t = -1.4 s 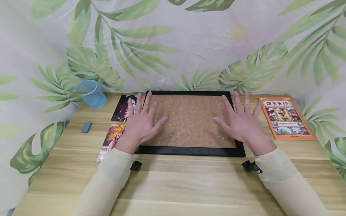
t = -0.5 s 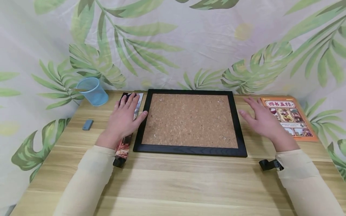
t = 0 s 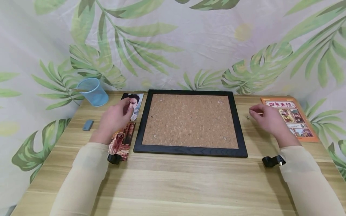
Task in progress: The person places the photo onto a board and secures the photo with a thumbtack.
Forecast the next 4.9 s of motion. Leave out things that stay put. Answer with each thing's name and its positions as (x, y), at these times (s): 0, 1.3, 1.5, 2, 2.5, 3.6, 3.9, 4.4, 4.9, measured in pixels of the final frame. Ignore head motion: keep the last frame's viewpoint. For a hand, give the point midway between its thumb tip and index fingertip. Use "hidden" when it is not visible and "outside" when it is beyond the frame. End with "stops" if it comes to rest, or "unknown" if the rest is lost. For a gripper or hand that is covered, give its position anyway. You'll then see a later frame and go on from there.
portrait photo of a man: (130, 106) (128, 106) (127, 105) (125, 106) (136, 109) (166, 115) (170, 116) stops
small metal thumbtack: hidden hidden hidden (245, 112) (244, 110) (231, 112) (228, 110) (214, 109) (193, 105)
left hand: (126, 103) (119, 107) (117, 107) (114, 105) (122, 110) (153, 114) (156, 115) (159, 115) (160, 115)
right hand: (242, 110) (240, 116) (239, 116) (239, 113) (237, 108) (225, 112) (221, 111) (208, 110) (188, 105)

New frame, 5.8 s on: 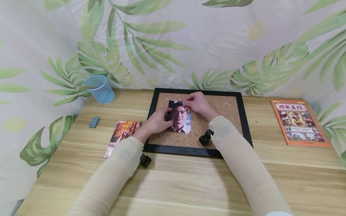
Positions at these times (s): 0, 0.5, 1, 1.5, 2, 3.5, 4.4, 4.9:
left hand: (166, 114) (167, 115) (167, 114) (167, 115) (167, 115) (141, 119) (119, 131) (115, 132)
right hand: (177, 102) (174, 101) (174, 102) (175, 101) (178, 100) (212, 112) (241, 118) (251, 119)

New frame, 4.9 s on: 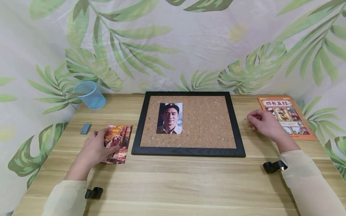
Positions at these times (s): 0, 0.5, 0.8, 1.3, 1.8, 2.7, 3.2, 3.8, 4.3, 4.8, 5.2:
autumn dog photo: (116, 144) (115, 142) (113, 139) (125, 131) (142, 128) (178, 122) (193, 119) (204, 117) (207, 118) stops
small metal thumbtack: (245, 119) (245, 119) (245, 118) hidden hidden (244, 115) (241, 115) (239, 114) (230, 114) (216, 109) (208, 104)
left hand: (107, 137) (104, 133) (100, 129) (108, 124) (126, 121) (163, 115) (178, 112) (190, 110) (192, 112) stops
right hand: (240, 116) (241, 117) (239, 117) (237, 117) (238, 116) (237, 115) (234, 115) (233, 115) (224, 113) (210, 109) (202, 104)

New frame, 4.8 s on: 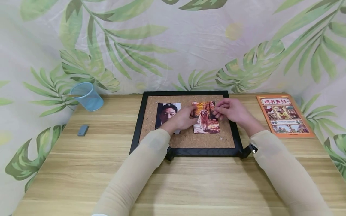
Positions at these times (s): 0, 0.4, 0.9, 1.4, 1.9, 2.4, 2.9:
small metal thumbtack: (214, 108) (206, 104) stops
right hand: (208, 108) (200, 104) (197, 103) (196, 103) (197, 103) (199, 104) (201, 103)

